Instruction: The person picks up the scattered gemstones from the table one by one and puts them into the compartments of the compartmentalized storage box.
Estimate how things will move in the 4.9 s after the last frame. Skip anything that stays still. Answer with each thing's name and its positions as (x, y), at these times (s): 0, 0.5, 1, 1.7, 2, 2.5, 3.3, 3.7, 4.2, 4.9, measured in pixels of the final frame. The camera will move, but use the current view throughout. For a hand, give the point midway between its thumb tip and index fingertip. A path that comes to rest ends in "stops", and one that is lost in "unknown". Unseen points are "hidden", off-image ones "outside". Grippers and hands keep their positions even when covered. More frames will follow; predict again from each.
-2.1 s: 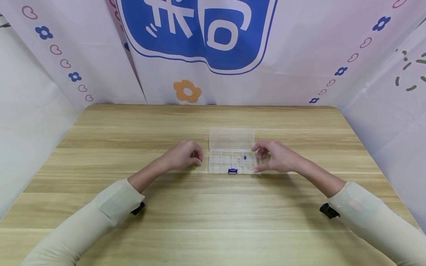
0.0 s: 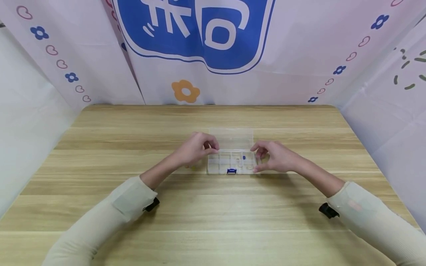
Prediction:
small white gemstone: (218, 151) (223, 151) (224, 151) (228, 152) (228, 153) stops
left hand: (212, 152) (216, 152) (218, 152) (221, 153) (221, 152) (221, 152) (197, 153) (188, 159) (183, 164) (183, 167)

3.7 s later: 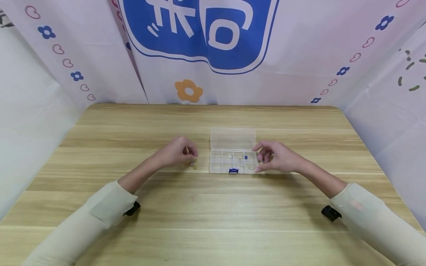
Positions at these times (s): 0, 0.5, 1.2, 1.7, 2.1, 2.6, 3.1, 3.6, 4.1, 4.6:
small clear gemstone: hidden hidden (192, 164) (193, 164) (195, 157) (202, 152) (209, 152) (216, 150) (222, 153) (226, 155)
left hand: (191, 158) (186, 163) (186, 165) (186, 164) (188, 157) (196, 152) (204, 152) (209, 152) (215, 154) (219, 156)

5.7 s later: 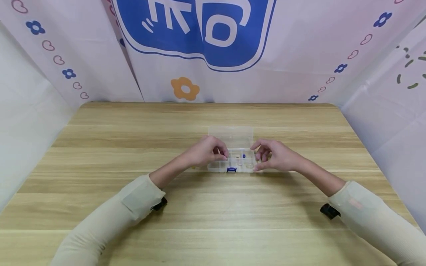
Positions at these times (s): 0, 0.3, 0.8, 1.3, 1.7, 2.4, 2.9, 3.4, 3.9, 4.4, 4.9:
small pale gemstone: hidden hidden hidden hidden hidden (192, 162) (191, 162) (194, 158) (199, 156) (207, 152) (214, 149)
left hand: (221, 160) (222, 161) (215, 157) (196, 156) (189, 163) (185, 165) (185, 163) (187, 159) (193, 157) (201, 153) (207, 150)

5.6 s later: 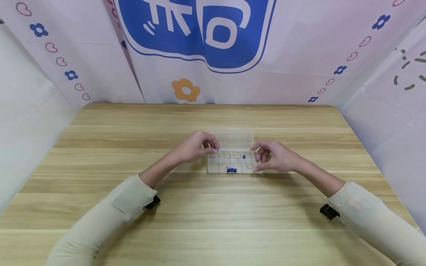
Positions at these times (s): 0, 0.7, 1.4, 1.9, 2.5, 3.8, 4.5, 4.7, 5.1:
small yellow gemstone: (192, 167) (192, 167) (192, 167) (192, 167) (192, 167) (194, 167) (195, 163) (197, 161) (199, 159)
left hand: (211, 151) (209, 152) (209, 153) (206, 152) (197, 156) (188, 168) (189, 163) (190, 161) (193, 158)

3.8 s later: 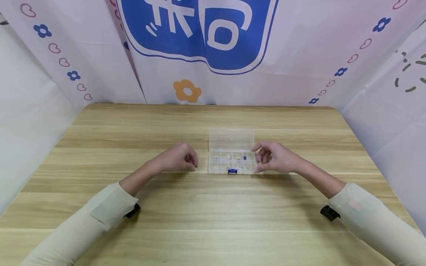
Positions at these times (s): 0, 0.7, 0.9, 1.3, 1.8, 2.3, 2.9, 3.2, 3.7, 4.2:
small yellow gemstone: (195, 168) (197, 163) (198, 161) (200, 159) (203, 157) (207, 157) (212, 156) (214, 159) (215, 164) hidden
left hand: (190, 169) (190, 163) (191, 161) (194, 159) (197, 157) (201, 157) (207, 157) (209, 159) (209, 163) unknown

